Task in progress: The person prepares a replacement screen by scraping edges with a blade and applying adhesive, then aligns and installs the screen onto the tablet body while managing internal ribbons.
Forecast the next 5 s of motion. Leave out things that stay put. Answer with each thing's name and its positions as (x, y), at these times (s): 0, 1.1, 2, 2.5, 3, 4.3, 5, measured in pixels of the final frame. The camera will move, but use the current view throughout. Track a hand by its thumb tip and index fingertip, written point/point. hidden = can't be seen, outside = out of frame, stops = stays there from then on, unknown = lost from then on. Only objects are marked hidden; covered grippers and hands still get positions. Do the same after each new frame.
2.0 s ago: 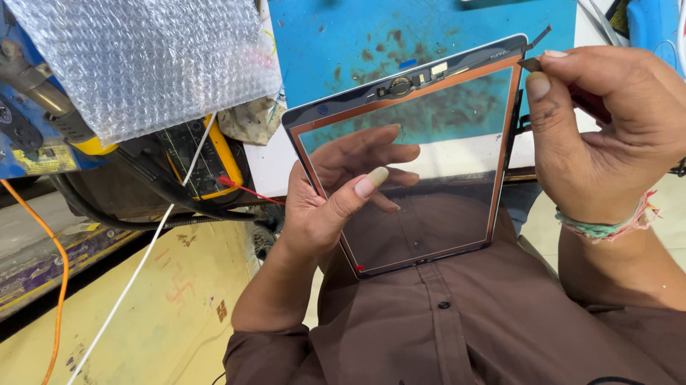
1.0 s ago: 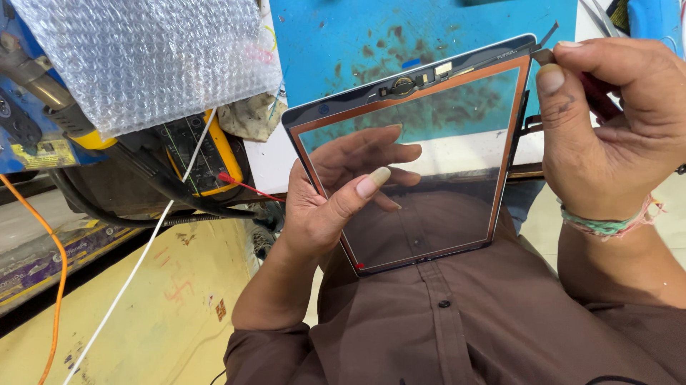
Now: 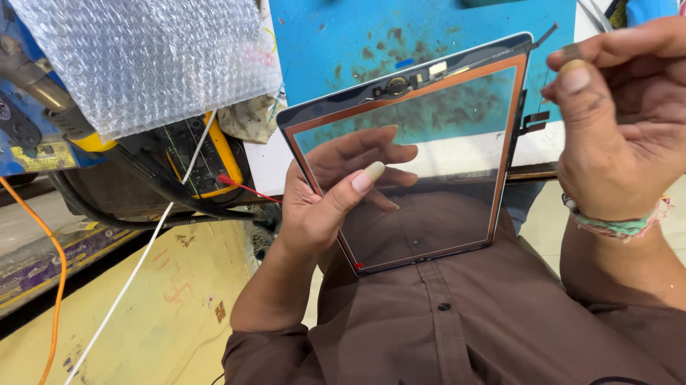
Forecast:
pink utility knife: (584, 56) (608, 92) (605, 89) (607, 87) (611, 85) (619, 78) (624, 78)
right hand: (578, 81)/(595, 65) (563, 72)/(563, 61) (555, 72)/(557, 63) (562, 73)/(565, 71) (570, 70)/(566, 70) (582, 67)/(562, 73) (583, 74)/(565, 76)

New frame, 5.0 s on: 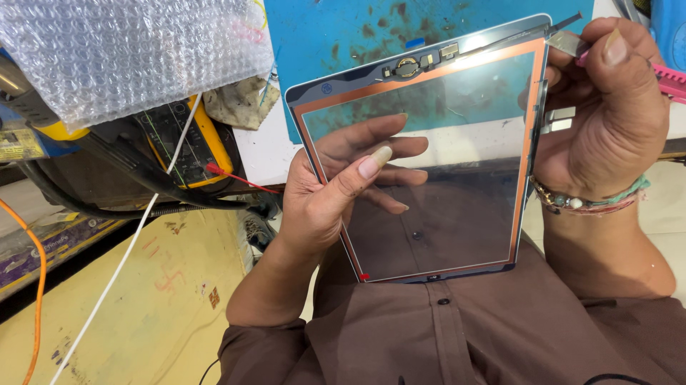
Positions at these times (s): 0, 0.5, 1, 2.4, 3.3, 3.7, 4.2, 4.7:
pink utility knife: (652, 75) (650, 75) (643, 77) (637, 79) (635, 83) (633, 82) (645, 75) (642, 75)
right hand: (608, 69)/(587, 69) (609, 65)/(590, 64) (599, 64)/(590, 64) (593, 59)/(588, 57) (596, 69)/(588, 66) (598, 71)/(589, 68) (619, 62)/(598, 53) (608, 64)/(593, 55)

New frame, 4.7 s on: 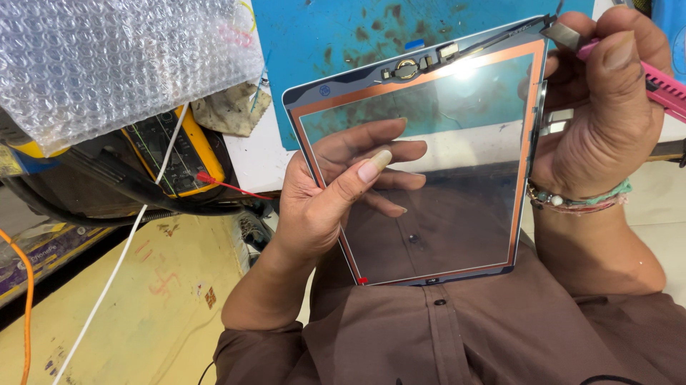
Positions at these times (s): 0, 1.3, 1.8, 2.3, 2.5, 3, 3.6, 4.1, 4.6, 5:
tablet touchscreen glass panel: (420, 163) (420, 163) (419, 165) (420, 164) (420, 164) (420, 165) (420, 166) (387, 134) (339, 93) (477, 185)
pink utility knife: (646, 78) (636, 84) (638, 85) (639, 86) (638, 84) (638, 86) (641, 84) (673, 83) (587, 131) outside
right hand: (610, 66)/(595, 56) (600, 68)/(594, 62) (598, 66)/(595, 65) (597, 66)/(593, 68) (600, 66)/(596, 64) (595, 67)/(595, 66) (602, 66)/(596, 65) outside/(664, 77) (529, 124)/(507, 107) (566, 52)/(557, 55)

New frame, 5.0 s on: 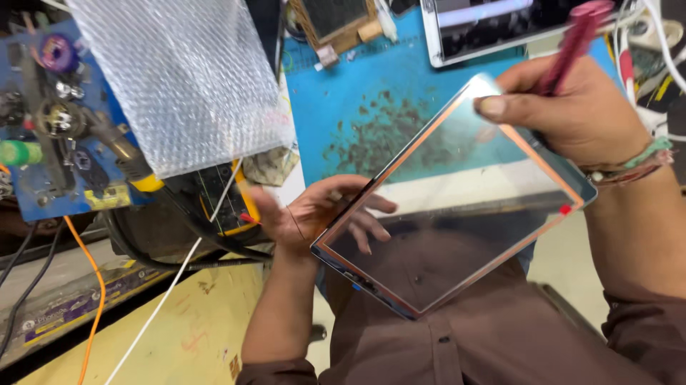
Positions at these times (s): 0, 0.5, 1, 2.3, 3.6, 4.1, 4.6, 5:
tablet touchscreen glass panel: (452, 198) (429, 200) (429, 187) (429, 181) (430, 182) (428, 185) (425, 191) (425, 190)
pink utility knife: (568, 51) (540, 102) (574, 110) (560, 126) (558, 129) (552, 131) (552, 147) (553, 152)
left hand: (241, 189)/(369, 176) (439, 129)/(457, 141) (454, 132)/(472, 141) (464, 130)/(478, 142) (468, 132)/(476, 145) (464, 132)/(475, 145) (457, 133)/(474, 146) (459, 136)/(478, 147)
right hand: (489, 103)/(489, 106) (484, 134)/(478, 136) (555, 115)/(549, 113) (532, 127)/(544, 125) (529, 127)/(543, 127) (511, 136)/(532, 124) (496, 139)/(506, 121) (492, 148)/(505, 134)

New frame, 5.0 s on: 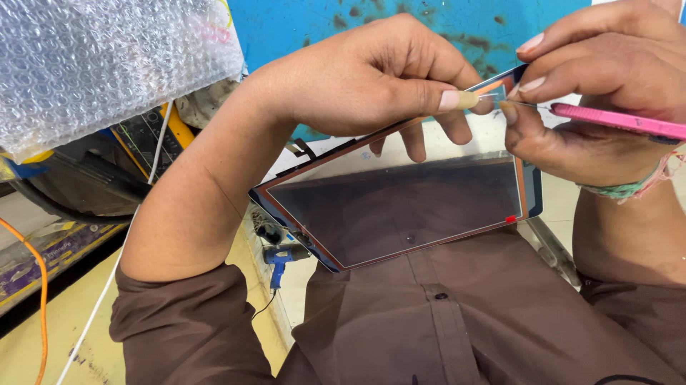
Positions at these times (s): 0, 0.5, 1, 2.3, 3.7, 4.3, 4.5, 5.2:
tablet touchscreen glass panel: (407, 180) (401, 179) (411, 190) (411, 164) (432, 92) (430, 89) (431, 92) (435, 94)
pink utility knife: (611, 119) (625, 76) hidden hidden hidden hidden hidden outside
left hand: (462, 98)/(491, 109) (468, 104)/(481, 116) (470, 107)/(482, 120) outside/(471, 89) (439, 123)/(419, 68) (440, 123)/(420, 67) (443, 127)/(418, 66) (448, 127)/(405, 48)
right hand: (510, 104)/(536, 87) (541, 76)/(578, 52) outside (514, 69)/(519, 66) (532, 51)/(505, 55) (536, 70)/(507, 74) (539, 75)/(510, 77) (494, 90)/(475, 33)

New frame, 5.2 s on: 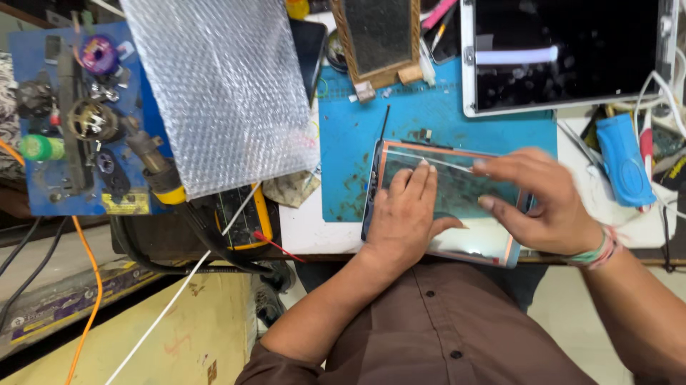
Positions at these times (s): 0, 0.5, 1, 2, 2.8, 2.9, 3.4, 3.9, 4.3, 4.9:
left hand: (458, 227)/(431, 168) (458, 225)/(434, 169) (451, 209)/(433, 166) (432, 182)/(420, 139) (433, 181)/(423, 140) stops
right hand: (495, 205)/(485, 169) (457, 158)/(438, 134) (458, 161)/(441, 147) (466, 171)/(446, 159) (463, 167)/(447, 159) (463, 166)/(447, 158) (465, 168)/(448, 159) (479, 176)/(462, 154) (478, 176)/(462, 156) (474, 176)/(457, 158)

